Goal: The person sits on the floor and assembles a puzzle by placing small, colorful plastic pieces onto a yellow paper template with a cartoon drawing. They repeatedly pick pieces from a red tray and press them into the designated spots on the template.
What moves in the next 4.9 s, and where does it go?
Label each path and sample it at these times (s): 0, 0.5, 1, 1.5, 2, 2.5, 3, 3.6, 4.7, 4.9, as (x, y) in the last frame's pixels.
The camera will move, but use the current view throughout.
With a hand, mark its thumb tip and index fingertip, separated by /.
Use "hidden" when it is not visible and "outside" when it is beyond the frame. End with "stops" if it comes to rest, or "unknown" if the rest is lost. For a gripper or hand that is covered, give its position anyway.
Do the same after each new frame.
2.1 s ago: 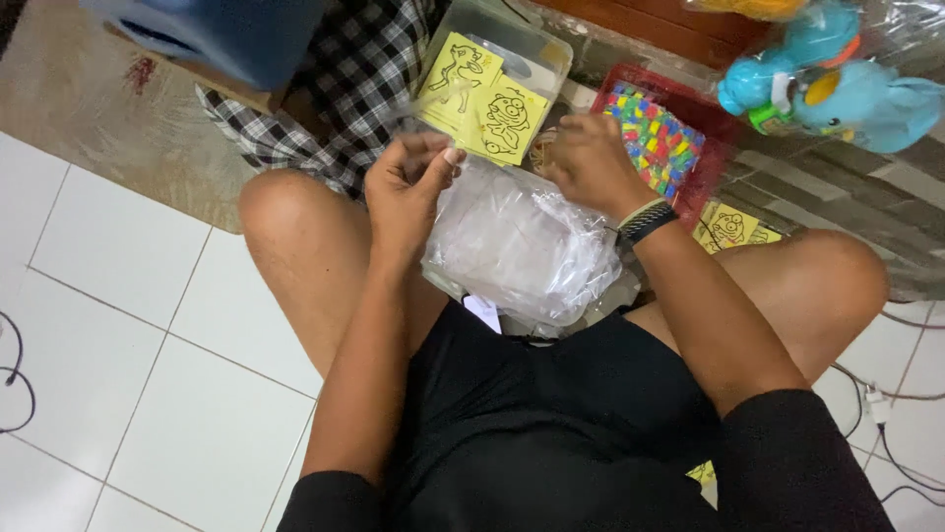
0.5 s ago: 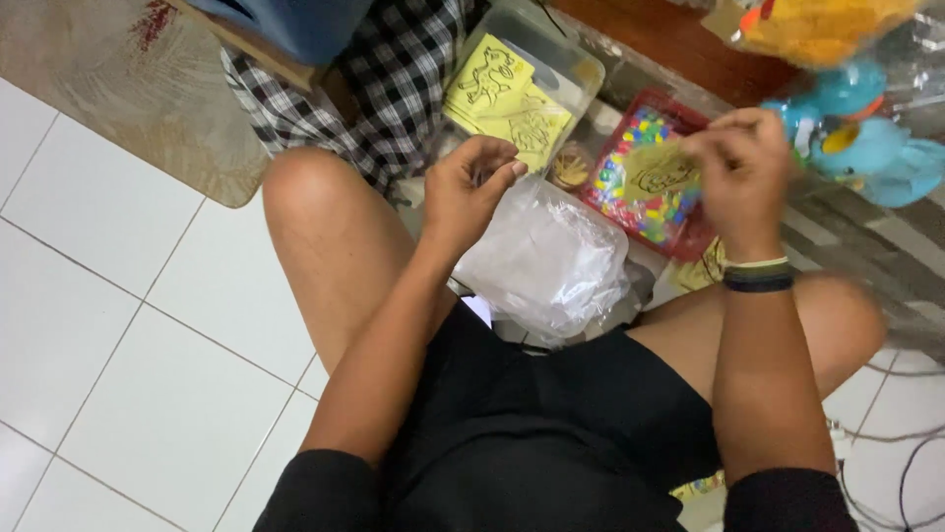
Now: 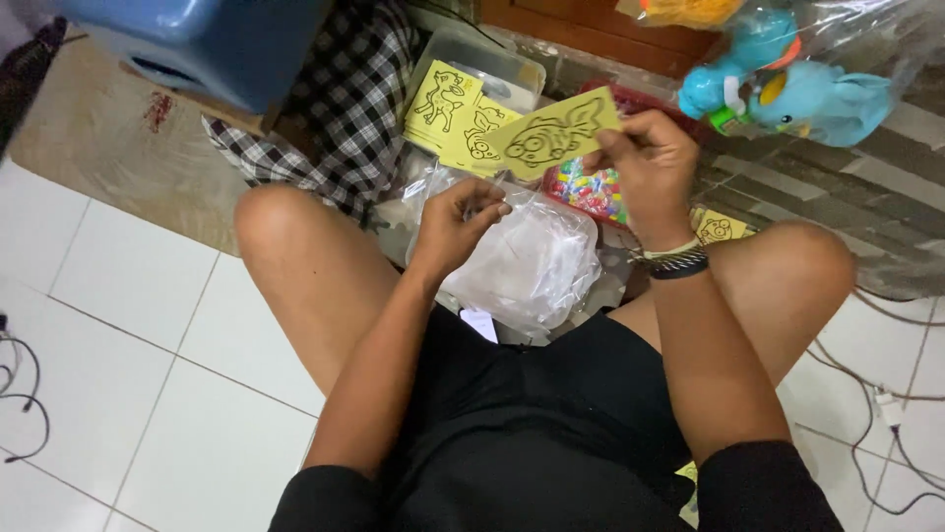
yellow fish drawing card: (554, 133) (513, 178) (478, 228) (487, 239) (490, 222) (486, 211) (488, 213) (526, 227) (515, 233) (520, 232)
small clear plastic bag: (450, 185) (456, 198) (483, 225) (485, 236) (489, 206) (488, 192) (491, 192) (523, 222) stops
small packet of colorful pieces: hidden hidden hidden hidden hidden hidden (632, 168) (570, 163) (540, 205) (524, 214)
left hand: (505, 212)/(502, 196) (501, 213)/(498, 202) (500, 221)/(494, 209) (495, 218)/(490, 203) (483, 225)/(479, 200) (485, 212)/(472, 197) (489, 213)/(476, 197) (505, 234)/(505, 212) (503, 238)/(510, 215) (506, 240)/(508, 223)
right hand: (602, 131)/(609, 133) (559, 156)/(563, 160) (507, 204)/(507, 195) (508, 212)/(503, 207) (555, 158)/(548, 140) (615, 198)/(611, 193) (635, 151)/(632, 160) (589, 155)/(585, 147) (546, 181)/(545, 172) (530, 192)/(531, 185)

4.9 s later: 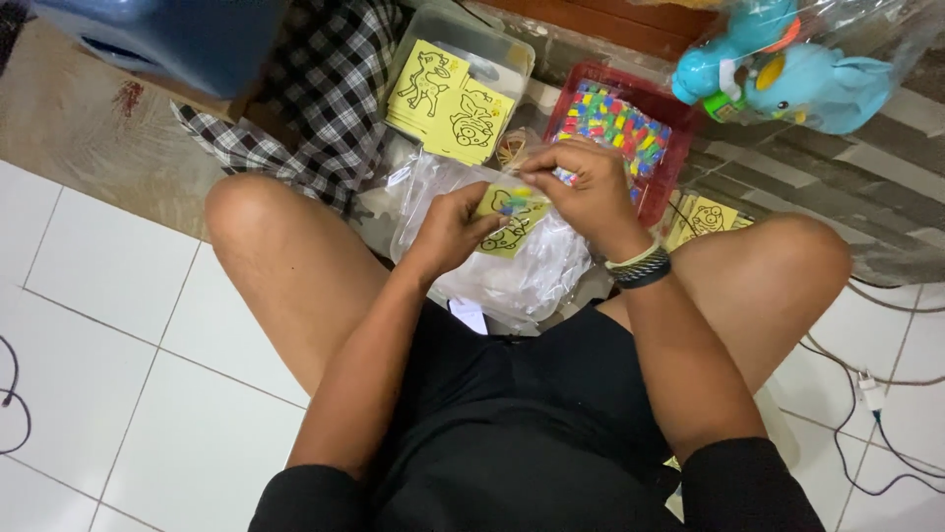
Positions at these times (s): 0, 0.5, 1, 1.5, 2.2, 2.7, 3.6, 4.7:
yellow fish drawing card: (511, 220) (456, 174) (465, 170) (447, 164) (453, 176) (466, 179) (505, 221) (495, 210)
small clear plastic bag: (511, 213) (457, 152) (463, 150) (444, 141) (450, 153) (465, 157) (507, 212) (496, 202)
small packet of colorful pieces: (515, 201) (450, 141) (454, 149) (432, 138) (441, 149) (458, 155) (500, 207) (497, 192)
small wooden stick: hidden hidden hidden hidden hidden (524, 143) (526, 175) hidden
left hand: (497, 226)/(499, 208) (453, 168)/(443, 151) (461, 179)/(454, 156) (441, 162)/(429, 135) (451, 170)/(439, 149) (464, 180)/(456, 159) (496, 225)/(502, 205) (494, 200)/(493, 194)
right hand: (522, 177)/(524, 170) (601, 129)/(597, 119) (535, 149)/(522, 141) (521, 180)/(519, 164) (521, 166)/(521, 163) (538, 150)/(527, 145) (519, 187)/(512, 172) (517, 170)/(542, 125)

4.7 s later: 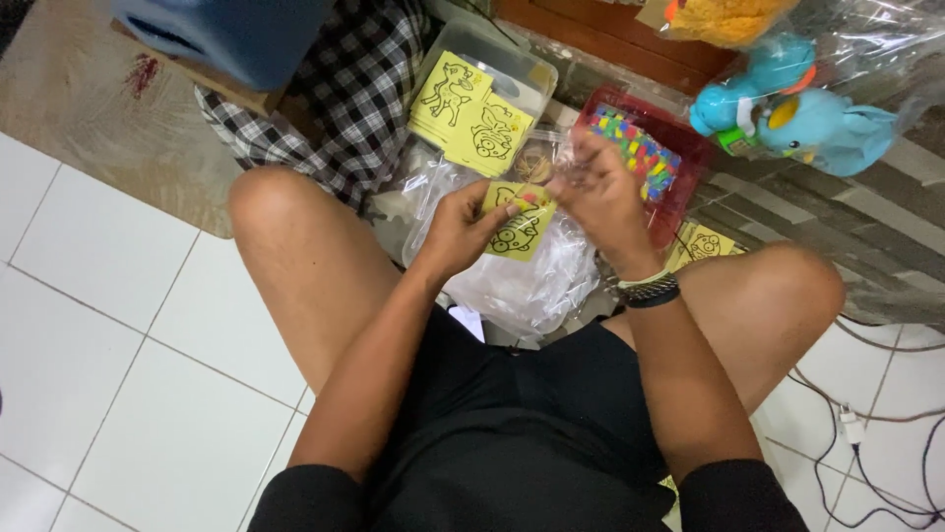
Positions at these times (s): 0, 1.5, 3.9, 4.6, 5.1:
yellow fish drawing card: (518, 220) (517, 223) outside (776, 508) (814, 487)
small clear plastic bag: (520, 213) (517, 223) outside (776, 508) (814, 487)
small packet of colorful pieces: (521, 204) (514, 241) outside hidden hidden
left hand: (517, 211)/(516, 206) (502, 205)/(474, 153) unknown
right hand: (543, 183)/(567, 143) (543, 199)/(543, 172) outside (734, 490)/(754, 500) (804, 483)/(838, 489)

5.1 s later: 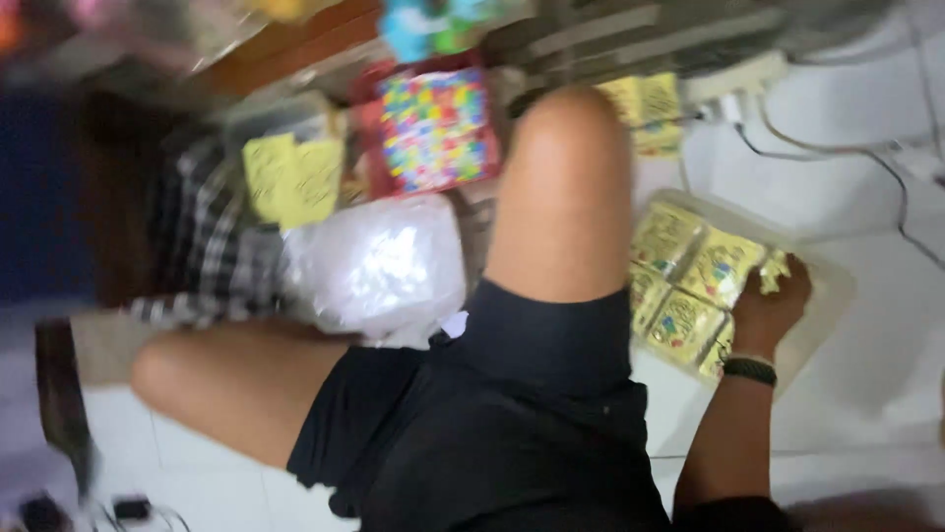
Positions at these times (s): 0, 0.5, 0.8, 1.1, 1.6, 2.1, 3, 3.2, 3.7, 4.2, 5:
small clear plastic bag: hidden hidden hidden hidden (337, 294) (330, 302) (301, 300) (292, 293) (266, 283) (268, 284) (171, 284)
right hand: (758, 278)/(788, 260) (373, 143)/(346, 127) (343, 264)/(353, 251) (387, 315)/(367, 272) (351, 274)/(350, 273) (300, 266)/(300, 260) (280, 279)/(280, 263) (270, 270)/(284, 270) (264, 292)/(247, 265) (279, 289)/(254, 260) (277, 232)/(269, 230)

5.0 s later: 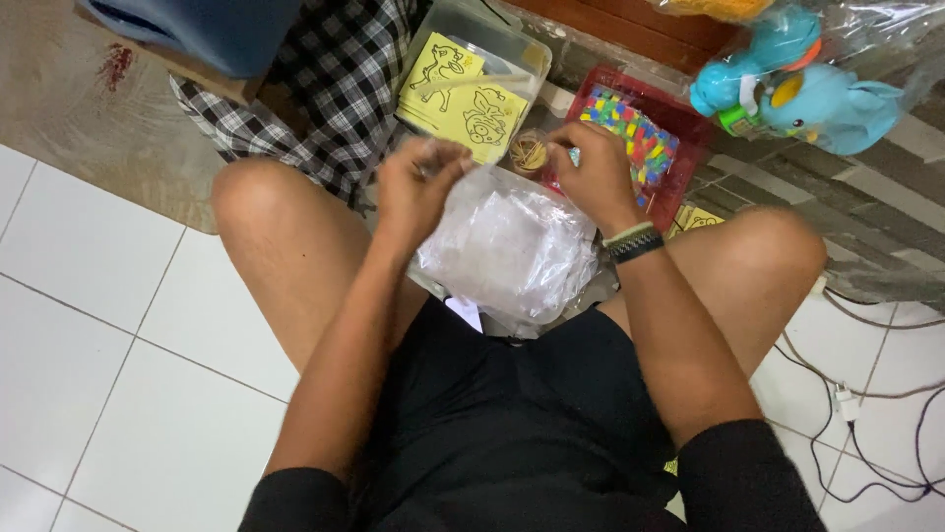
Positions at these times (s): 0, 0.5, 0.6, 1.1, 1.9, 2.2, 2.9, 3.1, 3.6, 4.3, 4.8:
small clear plastic bag: (461, 115) (400, 77) (425, 74) (432, 89) (339, 59) (350, 50) (351, 58) (355, 55) (348, 53) (452, 119) (443, 162)
yellow fish drawing card: (487, 118) (487, 118) (487, 118) (487, 118) (472, 113) (463, 109) (463, 111) (460, 108) (447, 132) (596, 98) (564, 112)
left hand: (471, 168)/(468, 156) (422, 138)/(421, 120) (437, 144)/(431, 128) (447, 155)/(442, 140) (399, 114)/(388, 107) (401, 106)/(391, 98) (406, 109)/(397, 103) (405, 106)/(396, 101) (404, 112)/(394, 103) (459, 177)/(456, 168) (478, 205)/(477, 200)
right hand: (552, 149)/(550, 142) (561, 171)/(594, 122) (564, 166)/(589, 132) (596, 142)/(594, 131) (476, 102)/(456, 94) (456, 111)/(438, 99) (436, 123)/(442, 78) (439, 118)/(436, 78) (439, 161)/(441, 158) (641, 111)/(658, 80) (607, 121)/(614, 108)

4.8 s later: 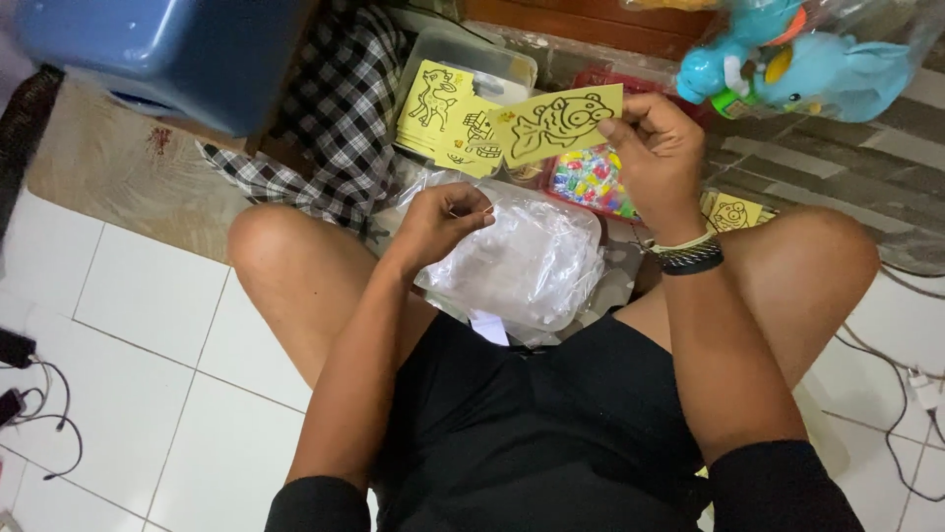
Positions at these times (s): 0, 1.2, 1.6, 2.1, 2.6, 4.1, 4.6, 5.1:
small clear plastic bag: (450, 185) (443, 188) (437, 192) (436, 189) (479, 201) (438, 144) (367, 116) (386, 125)
yellow fish drawing card: (560, 124) (538, 155) (520, 167) (511, 171) (479, 204) (437, 175) (385, 152) (400, 161)
left hand: (489, 221)/(486, 216) (487, 228)/(485, 218) (487, 226)/(486, 212) (488, 221)/(482, 201) (493, 215)/(482, 195) (446, 170)/(433, 158) (395, 153)/(378, 146) (406, 163)/(395, 152)
right hand: (602, 128)/(607, 116) (589, 144)/(587, 123) (559, 151)/(559, 137) (544, 150)/(551, 140) (510, 185)/(511, 166) (592, 170)/(601, 149) (564, 152)/(560, 137) (600, 162)/(611, 139)

